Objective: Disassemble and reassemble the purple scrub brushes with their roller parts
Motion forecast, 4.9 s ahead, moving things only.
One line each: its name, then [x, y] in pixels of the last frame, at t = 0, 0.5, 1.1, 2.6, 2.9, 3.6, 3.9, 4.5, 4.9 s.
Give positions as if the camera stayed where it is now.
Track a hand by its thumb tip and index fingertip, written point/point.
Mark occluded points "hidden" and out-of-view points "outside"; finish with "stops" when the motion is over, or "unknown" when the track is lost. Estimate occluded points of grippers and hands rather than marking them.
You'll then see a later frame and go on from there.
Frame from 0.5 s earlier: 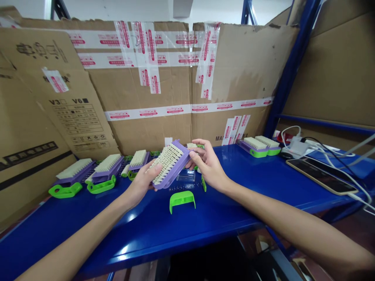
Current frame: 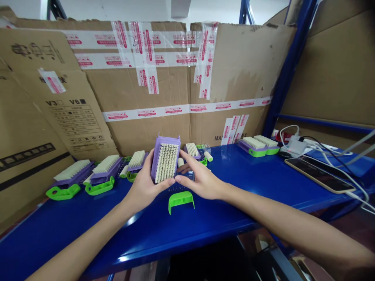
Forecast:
purple scrub brush body: [166, 160] [174, 160] [189, 144] [218, 150] stops
left hand: [175, 179]/[158, 147] [175, 182]/[160, 148] [172, 179]/[165, 150] [167, 173]/[166, 160] [168, 174]/[169, 166] [166, 173]/[166, 177] [164, 169]/[164, 175] stops
right hand: [175, 180]/[176, 148] [171, 191]/[181, 139] [186, 160]/[194, 134] [214, 148]/[221, 149] [212, 147]/[221, 147] [191, 158]/[193, 154] [181, 186]/[179, 171] [179, 207]/[181, 194] [177, 203]/[181, 196]

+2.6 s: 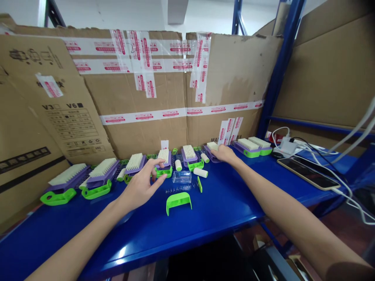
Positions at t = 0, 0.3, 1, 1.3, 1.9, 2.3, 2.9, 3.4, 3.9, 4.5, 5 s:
green U-shaped end cap: [179, 200] [179, 200] [179, 200] [179, 200] [177, 200] [177, 201] [184, 166] [216, 162] [222, 163] stops
left hand: [164, 175]/[164, 162] [166, 176]/[167, 169] [164, 175]/[164, 180] [162, 172]/[161, 177] [163, 172]/[161, 178] [163, 173]/[161, 179] [163, 172]/[165, 166] stops
right hand: [210, 150]/[218, 151] [209, 149]/[218, 149] [188, 160]/[190, 156] [178, 187]/[176, 173] [176, 209]/[178, 195] [175, 205]/[179, 198] [185, 160]/[186, 162] [219, 155]/[220, 159] [228, 163]/[228, 165] [214, 151]/[216, 152] [176, 197]/[182, 189]

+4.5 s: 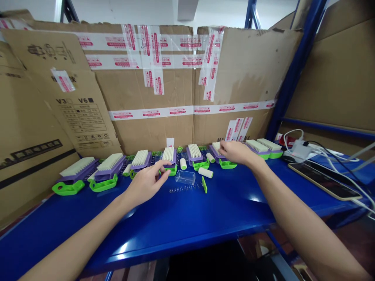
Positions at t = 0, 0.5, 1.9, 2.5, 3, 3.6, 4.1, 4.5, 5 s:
metal spring with green plate: [191, 187] [191, 187] [223, 126] [230, 139] hidden hidden hidden hidden hidden
right hand: [220, 151]/[222, 152] [180, 196]/[186, 188] [221, 133]/[218, 130] [232, 143]/[232, 145] unknown

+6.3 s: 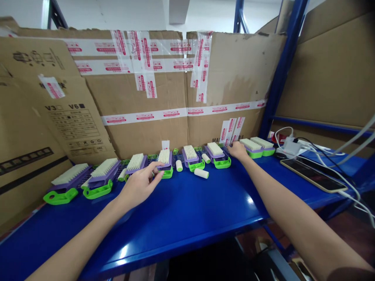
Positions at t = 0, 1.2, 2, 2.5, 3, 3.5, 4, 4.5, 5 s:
small white roller: [201, 173] [201, 174] [230, 145] [231, 154] hidden hidden hidden hidden [232, 155]
right hand: [225, 147]/[229, 145] [197, 173]/[206, 171] [227, 146]/[234, 147] [230, 153]/[235, 153] [225, 148]/[232, 143] [225, 149]/[228, 146] [224, 148]/[230, 145] [226, 145]/[232, 144] [228, 151]/[233, 150]

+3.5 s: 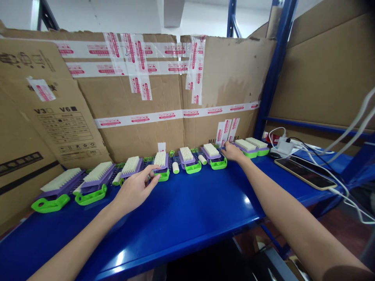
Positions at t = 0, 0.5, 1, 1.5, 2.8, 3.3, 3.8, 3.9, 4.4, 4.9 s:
purple and green scrub brush: [246, 148] [246, 148] [246, 148] [246, 148] [246, 148] [243, 145] [241, 147] [241, 147] [226, 134] [167, 169]
left hand: [159, 175]/[160, 170] [159, 175]/[161, 169] [159, 175]/[160, 170] [159, 175]/[160, 170] [159, 175]/[160, 170] [159, 175]/[160, 170] [159, 175]/[160, 170] [160, 176]/[161, 171] [160, 176]/[162, 171] [166, 183]/[165, 175]
right hand: [221, 150]/[224, 147] [220, 149]/[226, 146] [223, 146]/[228, 144] [225, 152]/[230, 151] [222, 149]/[229, 151] [235, 144]/[243, 140] [235, 151]/[246, 143] [235, 151]/[246, 143] [223, 140]/[233, 130] [174, 185]/[170, 155]

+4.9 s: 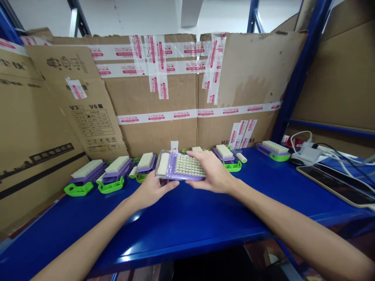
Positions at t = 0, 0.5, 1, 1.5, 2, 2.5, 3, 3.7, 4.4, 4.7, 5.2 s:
purple and green scrub brush: [183, 166] [179, 174] [174, 187] [174, 195] [182, 183] [181, 184] [181, 179] [180, 179] [180, 180] [180, 181] [180, 184]
left hand: [180, 180]/[178, 173] [172, 172]/[176, 163] [171, 165]/[185, 180] [172, 164]/[189, 185] [163, 163]/[173, 160] [181, 186]/[181, 166] [184, 190]/[184, 164] [185, 192]/[180, 162] [184, 189]/[182, 170] stops
right hand: [187, 183]/[185, 153] [183, 192]/[185, 158] [190, 170]/[190, 150] [187, 172]/[185, 163] [194, 161]/[194, 157] [190, 165]/[192, 165] [188, 166]/[195, 165] [179, 185]/[186, 166] [183, 189]/[183, 171] [184, 186]/[183, 169] [188, 184]/[183, 171]

